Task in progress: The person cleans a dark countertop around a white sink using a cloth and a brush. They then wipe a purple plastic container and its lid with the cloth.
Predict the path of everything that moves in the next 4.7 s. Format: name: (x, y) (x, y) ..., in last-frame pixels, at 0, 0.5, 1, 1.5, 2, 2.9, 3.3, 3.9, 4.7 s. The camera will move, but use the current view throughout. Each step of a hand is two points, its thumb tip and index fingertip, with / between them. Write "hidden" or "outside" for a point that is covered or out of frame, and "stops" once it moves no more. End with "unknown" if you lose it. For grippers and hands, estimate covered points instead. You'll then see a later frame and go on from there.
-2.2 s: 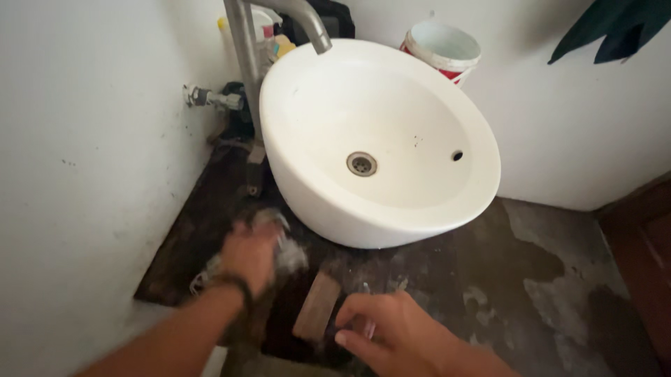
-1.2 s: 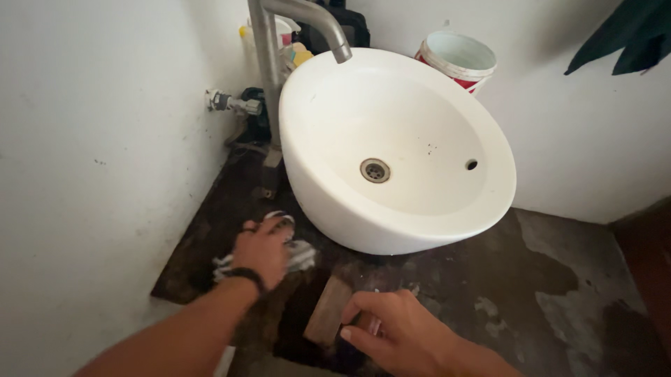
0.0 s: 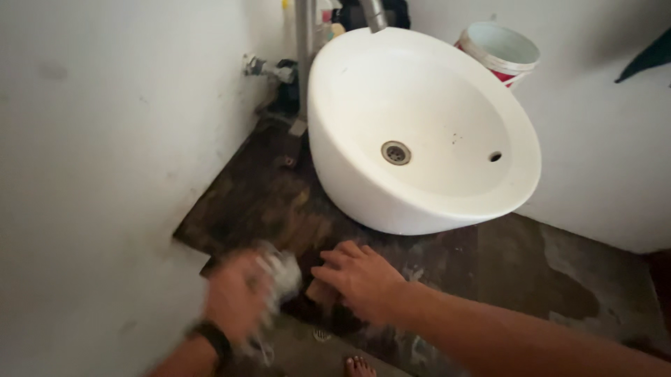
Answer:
black and white striped cloth: (270, 279) (296, 277) (230, 216) (246, 212) (338, 251) (272, 201) (408, 306) (433, 360) (414, 301)
wooden scrub brush: (325, 289) (369, 272) (390, 267) (390, 269) (387, 264) (398, 265) (408, 259) (437, 268) (464, 277)
left hand: (265, 271)/(264, 259) (301, 283)/(289, 264) (246, 238)/(238, 213) (255, 223)/(248, 204) (320, 250)/(328, 241) (281, 221)/(278, 198) (388, 297)/(391, 270) (448, 341)/(443, 312) (421, 302)/(418, 281)
right hand: (350, 302)/(317, 272) (368, 290)/(378, 250) (393, 285)/(402, 248) (391, 287)/(401, 253) (389, 282)/(401, 249) (401, 282)/(411, 251) (411, 270)/(418, 243) (438, 270)/(440, 247) (470, 277)/(469, 256)

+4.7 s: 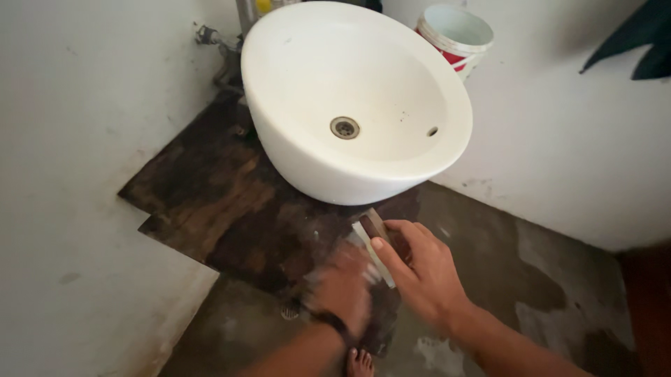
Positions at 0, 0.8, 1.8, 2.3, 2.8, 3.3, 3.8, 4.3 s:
black and white striped cloth: (351, 272) (373, 296) (262, 231) (226, 224) (341, 283) (324, 294) (263, 230) (207, 134)
wooden scrub brush: (375, 243) (401, 243) (386, 237) (369, 237) (352, 235) (311, 232) (287, 224) (284, 216)
left hand: (357, 274)/(359, 255) (398, 259)/(395, 259) (277, 254)/(270, 223) (243, 229)/(237, 204) (318, 293)/(336, 273) (302, 290)/(313, 272) (246, 249)/(257, 234) (205, 137)/(211, 115)
right hand: (378, 242)/(388, 226) (405, 243)/(407, 224) (388, 236)/(390, 220) (371, 235)/(372, 221) (354, 232)/(359, 218) (312, 229)/(323, 216) (286, 221)/(300, 211) (281, 215)/(298, 208)

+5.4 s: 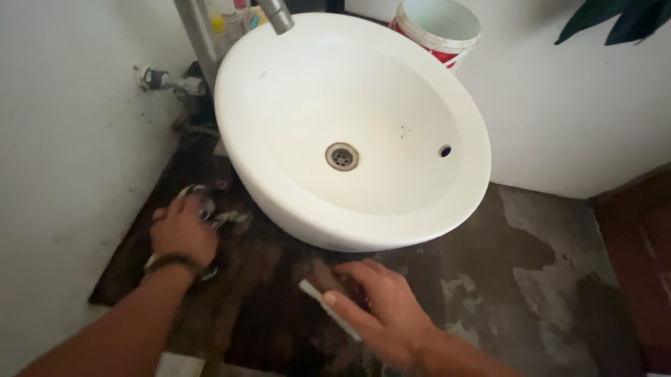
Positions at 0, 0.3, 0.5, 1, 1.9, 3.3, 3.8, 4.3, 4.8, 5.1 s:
black and white striped cloth: (204, 209) (226, 217) (261, 238) (294, 280) (247, 279) (128, 306) (135, 305) (144, 303) (259, 272) (329, 287)
wooden scrub brush: (329, 295) (335, 304) (342, 306) (354, 312) (356, 311) (348, 301) (350, 305) (356, 308) (365, 299) (373, 295)
left hand: (211, 230)/(214, 207) (233, 235)/(241, 217) (248, 243)/(259, 225) (270, 298)/(281, 280) (253, 297)/(252, 275) (123, 307)/(111, 305) (122, 300)/(106, 299) (126, 305)/(106, 298) (262, 287)/(249, 268) (324, 292)/(316, 265)
right hand: (329, 297)/(336, 272) (334, 304)/(340, 282) (343, 309)/(345, 286) (354, 312)/(355, 290) (359, 309)/(360, 287) (350, 300)/(353, 277) (351, 305)/(352, 282) (355, 305)/(357, 281) (367, 296)/(368, 277) (380, 293)/(379, 275)

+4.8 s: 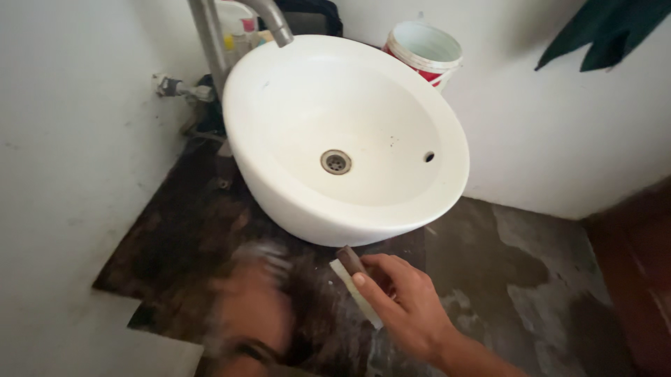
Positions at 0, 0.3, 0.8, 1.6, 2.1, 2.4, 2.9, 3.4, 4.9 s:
black and white striped cloth: (260, 267) (325, 282) (350, 267) (363, 258) (471, 324) (302, 290) (267, 268) (350, 283) (271, 254)
wooden scrub brush: (356, 283) (364, 279) (451, 285) (510, 272) (495, 291) (481, 300) (432, 296) (407, 280) (408, 289)
left hand: (263, 281)/(251, 264) (321, 285)/(314, 260) (365, 284)/(348, 257) (366, 268)/(359, 245) (448, 330)/(433, 296) (320, 309)/(295, 288) (289, 285)/(270, 260) (340, 302)/(334, 278) (291, 278)/(270, 253)
right hand: (359, 278)/(360, 265) (370, 275)/(371, 264) (456, 278)/(448, 266) (521, 267)/(501, 254) (503, 286)/(483, 272) (488, 292)/(466, 276) (438, 289)/(423, 277) (411, 273)/(402, 263) (411, 283)/(403, 267)

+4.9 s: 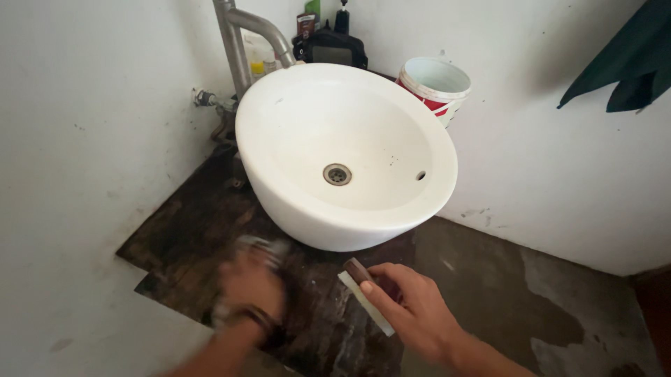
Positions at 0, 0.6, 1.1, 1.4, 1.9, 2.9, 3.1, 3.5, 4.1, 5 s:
black and white striped cloth: (260, 258) (266, 262) (203, 248) (257, 250) (230, 216) (255, 257) (323, 285) (395, 280) (390, 285) (406, 233)
wooden scrub brush: (366, 293) (370, 292) (362, 295) (357, 294) (348, 290) (395, 290) (423, 290) (470, 271) (481, 268) (508, 258)
left hand: (276, 281)/(260, 256) (284, 278)/(280, 257) (213, 251)/(202, 240) (248, 267)/(251, 241) (237, 239)/(243, 222) (266, 279)/(264, 253) (336, 307)/(332, 276) (388, 300)/(386, 287) (411, 314)/(399, 279) (426, 246)/(420, 225)
right hand: (366, 286)/(367, 274) (371, 281)/(369, 272) (362, 283)/(365, 282) (357, 283)/(360, 277) (349, 279)/(356, 273) (402, 273)/(393, 286) (427, 269)/(415, 289) (472, 251)/(462, 273) (481, 247)/(473, 270) (509, 239)/(495, 252)

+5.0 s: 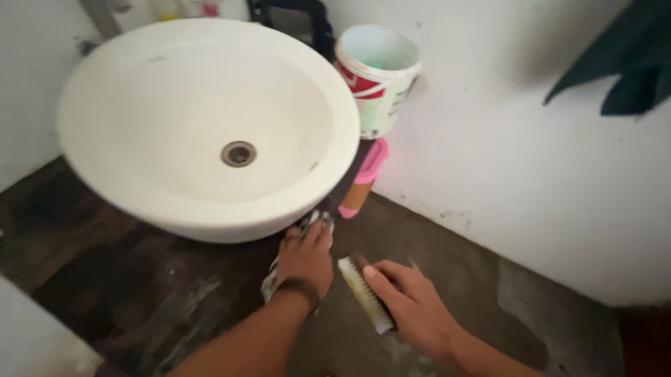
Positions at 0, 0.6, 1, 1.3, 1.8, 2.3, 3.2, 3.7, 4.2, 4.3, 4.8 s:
black and white striped cloth: (304, 236) (263, 290) (277, 286) (247, 318) (274, 284) (291, 235) (185, 267) (211, 297) (290, 259) (299, 248) (337, 197)
wooden scrub brush: (366, 292) (359, 287) (353, 287) (348, 286) (354, 291) (359, 290) (352, 303) (344, 295) (379, 257) (393, 240) (451, 184)
left hand: (322, 254)/(324, 229) (269, 332)/(269, 306) (291, 318)/(292, 284) (258, 345)/(259, 318) (286, 313)/(294, 277) (311, 267)/(312, 224) (189, 283)/(184, 266) (218, 323)/(215, 301) (318, 281)/(308, 249) (326, 266)/(315, 236) (357, 204)/(342, 182)
right hand: (368, 270)/(360, 280) (360, 266)/(354, 283) (356, 266)/(348, 283) (350, 266)/(344, 281) (352, 270)/(346, 283) (361, 270)/(358, 278) (353, 280)/(345, 293) (346, 274)/(338, 289) (381, 235)/(374, 247) (394, 220)/(387, 233) (449, 165)/(441, 181)

